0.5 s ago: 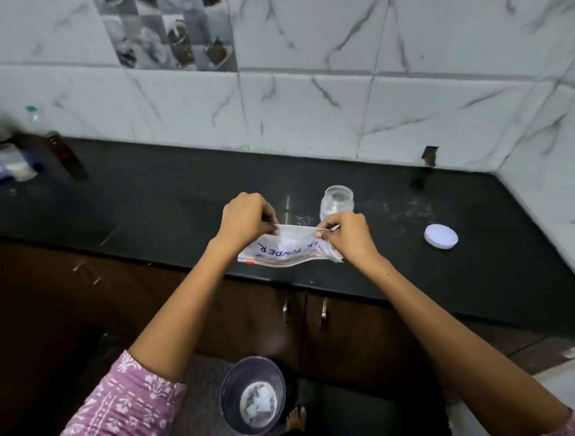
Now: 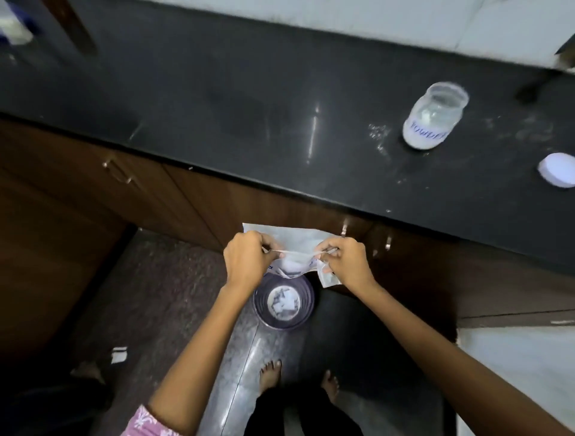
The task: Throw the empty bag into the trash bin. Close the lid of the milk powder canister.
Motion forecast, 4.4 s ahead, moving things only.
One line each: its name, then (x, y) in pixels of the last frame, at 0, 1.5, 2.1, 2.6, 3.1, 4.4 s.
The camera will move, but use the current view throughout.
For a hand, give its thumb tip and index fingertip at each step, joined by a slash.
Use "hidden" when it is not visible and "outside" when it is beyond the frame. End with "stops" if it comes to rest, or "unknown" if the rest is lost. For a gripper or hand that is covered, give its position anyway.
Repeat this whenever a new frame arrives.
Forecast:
clear labeled milk powder bag: (293, 252) (287, 285) (294, 312) hidden hidden hidden
clear labeled milk powder canister: (434, 117) (434, 117) (434, 117) (434, 117) (437, 115) (460, 122)
round white canister lid: (559, 170) (559, 170) (559, 170) (559, 170) (572, 168) (481, 90)
left hand: (281, 251)/(279, 249) (284, 283)/(286, 278) (371, 204)/(375, 207) (448, 133)/(439, 118) (472, 119)/(442, 93) (502, 114)/(466, 94)
right hand: (320, 257)/(316, 254) (297, 280)/(296, 281) (402, 206)/(396, 206) (515, 143)/(509, 143) (554, 160)/(551, 153) (515, 83)/(519, 73)

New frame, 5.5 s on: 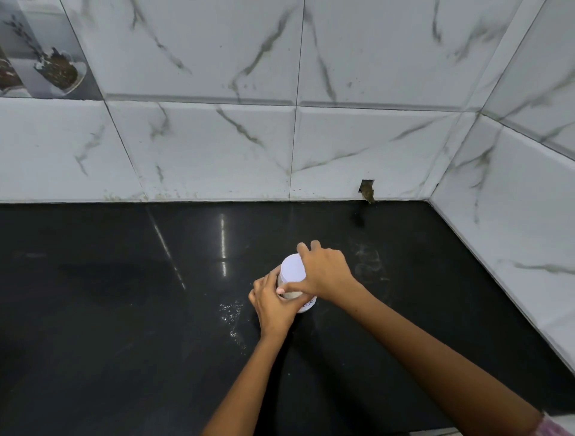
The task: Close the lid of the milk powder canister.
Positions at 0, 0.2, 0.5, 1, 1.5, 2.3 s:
clear labeled milk powder canister: (297, 290) (297, 291) (297, 290) (297, 293) (297, 289) (308, 253)
round white canister lid: (297, 269) (298, 269) (298, 271) (298, 273) (297, 268) (307, 234)
left hand: (316, 292)/(290, 267) (316, 292)/(290, 266) (320, 291)/(290, 265) (318, 292)/(290, 264) (314, 291)/(290, 266) (320, 249)/(301, 236)
right hand: (279, 284)/(305, 256) (287, 284)/(302, 260) (287, 274)/(303, 263) (293, 287)/(288, 258) (287, 283)/(287, 253) (300, 244)/(304, 225)

